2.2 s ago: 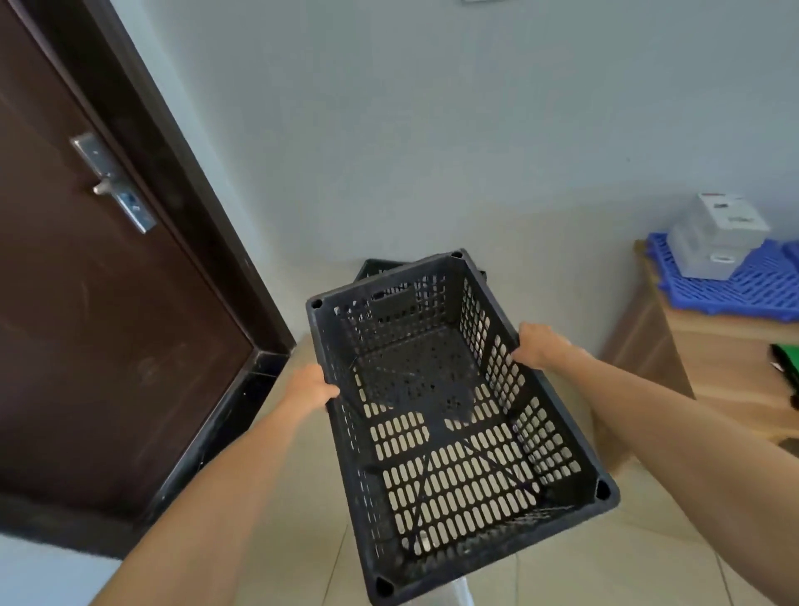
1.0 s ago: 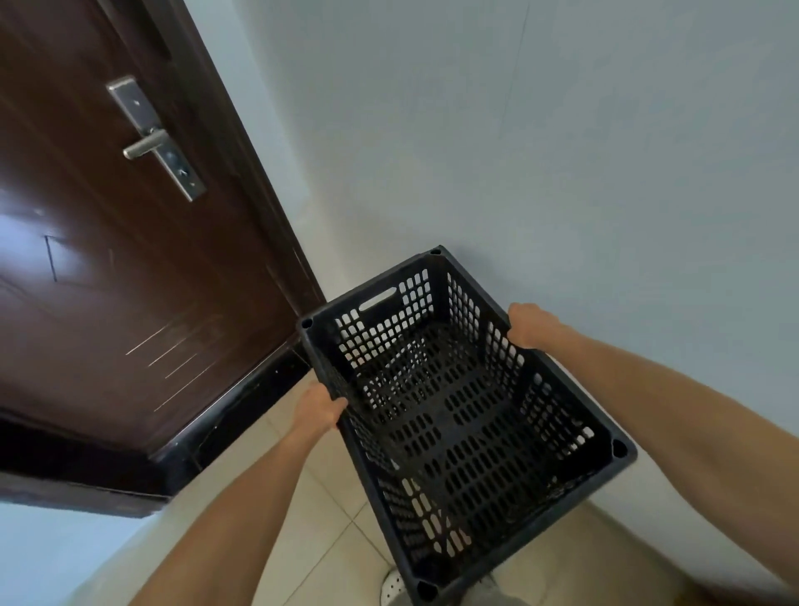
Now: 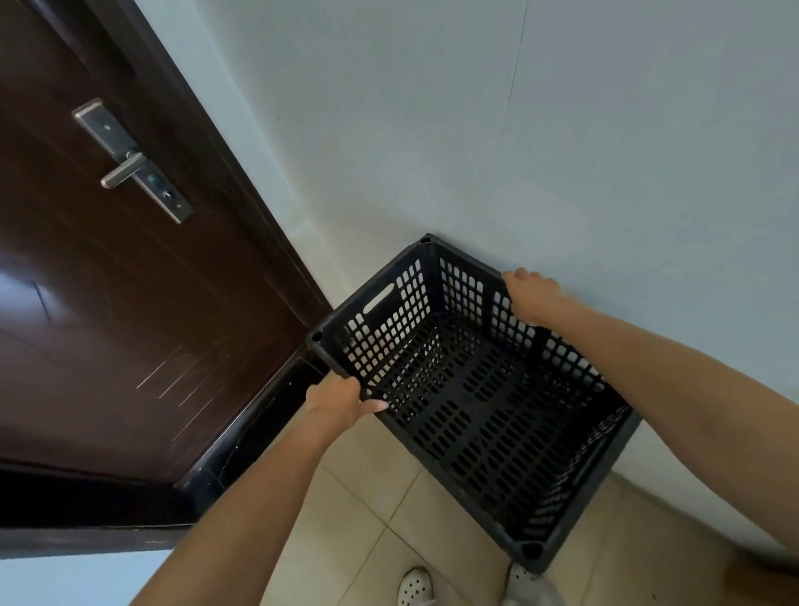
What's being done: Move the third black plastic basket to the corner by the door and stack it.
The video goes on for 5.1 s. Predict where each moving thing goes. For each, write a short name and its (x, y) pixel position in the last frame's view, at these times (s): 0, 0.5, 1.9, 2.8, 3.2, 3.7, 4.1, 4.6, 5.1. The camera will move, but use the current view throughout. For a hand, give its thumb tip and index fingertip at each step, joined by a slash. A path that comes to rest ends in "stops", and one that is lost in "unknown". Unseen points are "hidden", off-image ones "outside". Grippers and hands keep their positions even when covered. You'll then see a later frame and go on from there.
black plastic basket: (474, 397) (439, 398) (458, 392) (476, 371) (468, 378) (506, 378) (522, 374) (514, 368) (489, 362)
left hand: (386, 400)/(351, 395) (382, 412)/(380, 398) (419, 427)/(432, 406) (443, 435)/(465, 421) (459, 451)/(480, 430) (662, 356)/(685, 347) (699, 369)/(697, 371) (704, 374)/(702, 378) (536, 321)/(563, 313)
right hand: (521, 301)/(511, 279) (411, 455)/(423, 412) (520, 494)/(492, 446) (507, 480)/(510, 451) (501, 481)/(519, 441) (634, 403)/(689, 375) (645, 420)/(698, 377) (650, 393)/(693, 369) (593, 353)/(606, 312)

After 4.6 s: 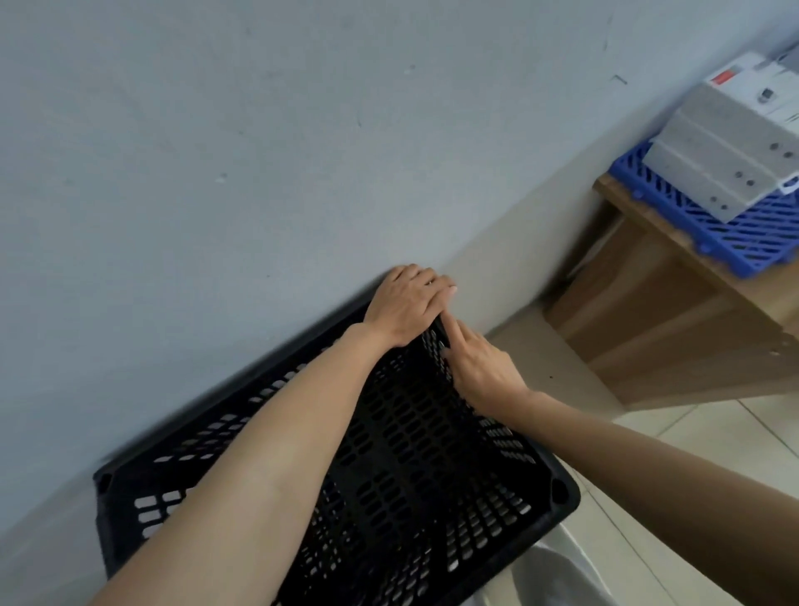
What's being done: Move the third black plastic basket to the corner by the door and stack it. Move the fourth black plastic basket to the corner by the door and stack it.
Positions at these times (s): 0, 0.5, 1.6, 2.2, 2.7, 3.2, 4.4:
black plastic basket: (356, 469) (334, 517) (273, 575) outside outside hidden hidden
left hand: (446, 291)/(446, 289) (315, 411)/(322, 372) (156, 571)/(112, 548) outside outside outside unknown
right hand: (444, 348)/(439, 300) (383, 380)/(347, 340) (151, 531)/(75, 536) outside outside outside unknown

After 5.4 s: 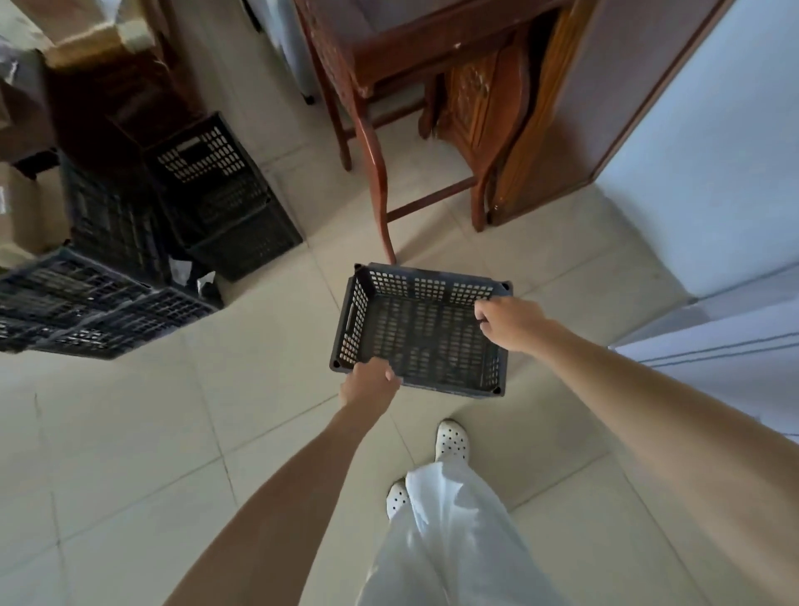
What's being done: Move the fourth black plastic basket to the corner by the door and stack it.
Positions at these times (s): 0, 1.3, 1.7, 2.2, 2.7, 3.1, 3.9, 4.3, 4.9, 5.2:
black plastic basket: (422, 331) (424, 340) (446, 326) (500, 337) (574, 493) outside outside hidden hidden hidden
left hand: (396, 376)/(391, 377) (414, 368)/(400, 373) (425, 362)/(407, 362) (424, 317)/(411, 308) (563, 385)/(556, 371) outside unknown
right hand: (485, 315)/(484, 317) (437, 283)/(442, 271) (481, 260)/(489, 244) (605, 286)/(622, 276) (748, 600)/outside outside unknown

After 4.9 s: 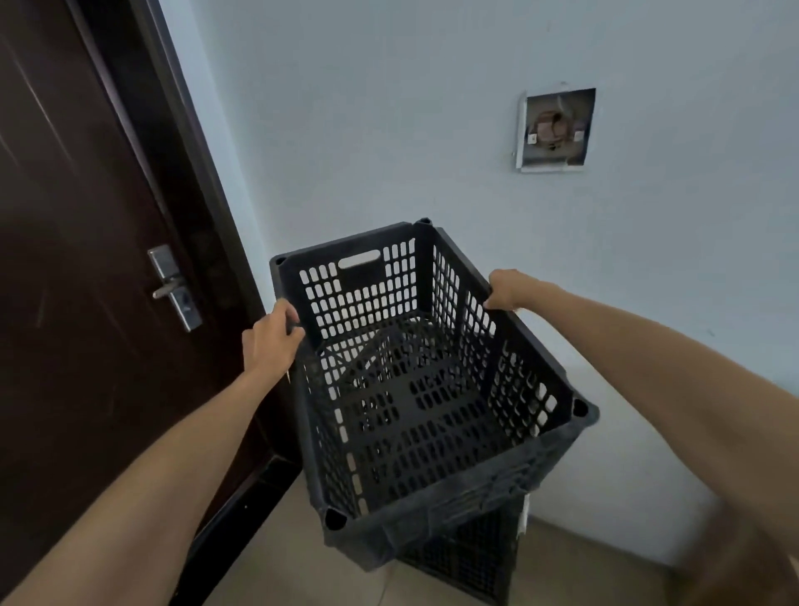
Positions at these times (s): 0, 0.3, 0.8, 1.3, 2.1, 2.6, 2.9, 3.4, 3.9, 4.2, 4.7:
black plastic basket: (422, 394) (421, 362) (423, 341) (425, 344) (401, 344) (375, 341) (366, 330) (401, 314) (416, 312) (411, 312) (419, 308)
left hand: (296, 328)/(294, 322) (310, 302)/(309, 299) (318, 287)/(318, 287) (316, 301)/(325, 290) (309, 326)/(322, 295) (329, 321)/(331, 311) (354, 325)/(350, 313) (414, 320)/(406, 305) (439, 308)/(431, 293) (432, 312)/(426, 297) (440, 319)/(433, 304)
right hand: (488, 302)/(499, 299) (466, 275)/(475, 272) (457, 269)/(466, 264) (456, 266)/(464, 264) (315, 350)/(318, 300) (356, 357)/(347, 322) (401, 349)/(382, 318) (476, 330)/(463, 309) (500, 321)/(491, 300) (498, 321)/(487, 301) (511, 323)/(498, 303)

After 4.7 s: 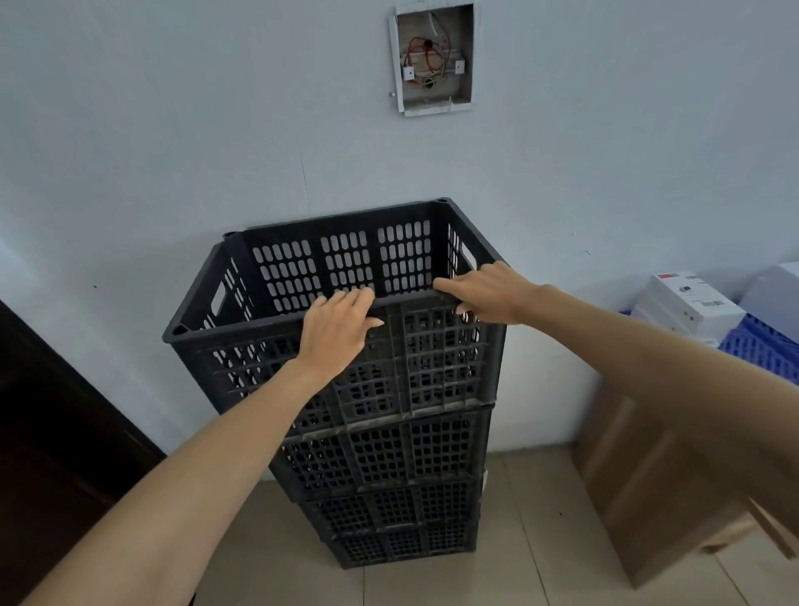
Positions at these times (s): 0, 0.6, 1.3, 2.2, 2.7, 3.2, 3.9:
black plastic basket: (347, 315) (353, 314) (359, 306) (357, 302) (368, 315) (360, 320) (328, 301)
left hand: (380, 321)/(362, 305) (376, 297)/(368, 298) (462, 229)/(461, 209) (446, 223)/(450, 200) (307, 228)/(320, 209) (292, 243)/(305, 215) (233, 286)/(252, 300)
right hand: (461, 301)/(443, 282) (441, 318)/(424, 286) (474, 247)/(486, 219) (459, 252)/(471, 212) (378, 223)/(362, 203) (367, 229)/(351, 207) (198, 254)/(195, 260)

